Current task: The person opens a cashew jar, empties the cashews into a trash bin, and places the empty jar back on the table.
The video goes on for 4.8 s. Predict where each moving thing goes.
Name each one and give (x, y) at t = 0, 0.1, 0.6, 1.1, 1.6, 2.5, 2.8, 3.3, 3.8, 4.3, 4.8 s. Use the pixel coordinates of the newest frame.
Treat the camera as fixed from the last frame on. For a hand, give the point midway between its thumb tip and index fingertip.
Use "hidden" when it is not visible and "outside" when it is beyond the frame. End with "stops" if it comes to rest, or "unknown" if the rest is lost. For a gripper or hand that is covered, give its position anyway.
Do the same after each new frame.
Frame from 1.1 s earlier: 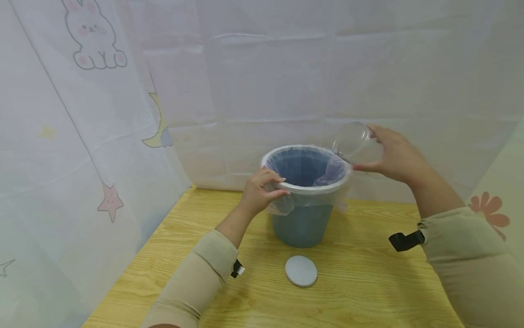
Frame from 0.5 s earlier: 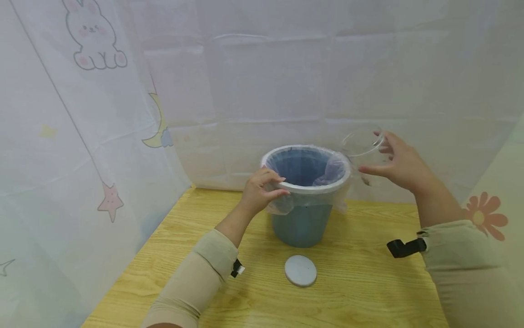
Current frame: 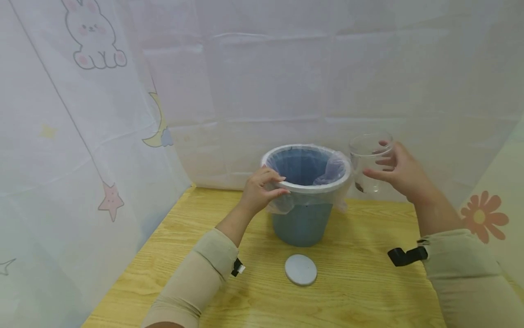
clear plastic jar: (370, 165) (371, 167) (375, 179) (369, 197) (362, 212) (344, 238) (340, 246) (336, 249) stops
right hand: (380, 155) (381, 157) (380, 173) (376, 191) (368, 208) (351, 233) (347, 240) (343, 244) (345, 244) (344, 249) (343, 250)

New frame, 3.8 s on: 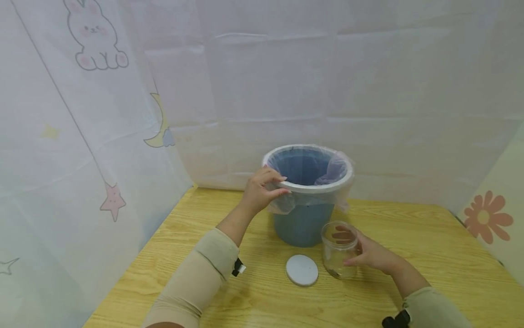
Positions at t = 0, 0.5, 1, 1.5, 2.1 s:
right hand: (346, 245) (346, 249) (345, 250) (348, 249) (364, 239)

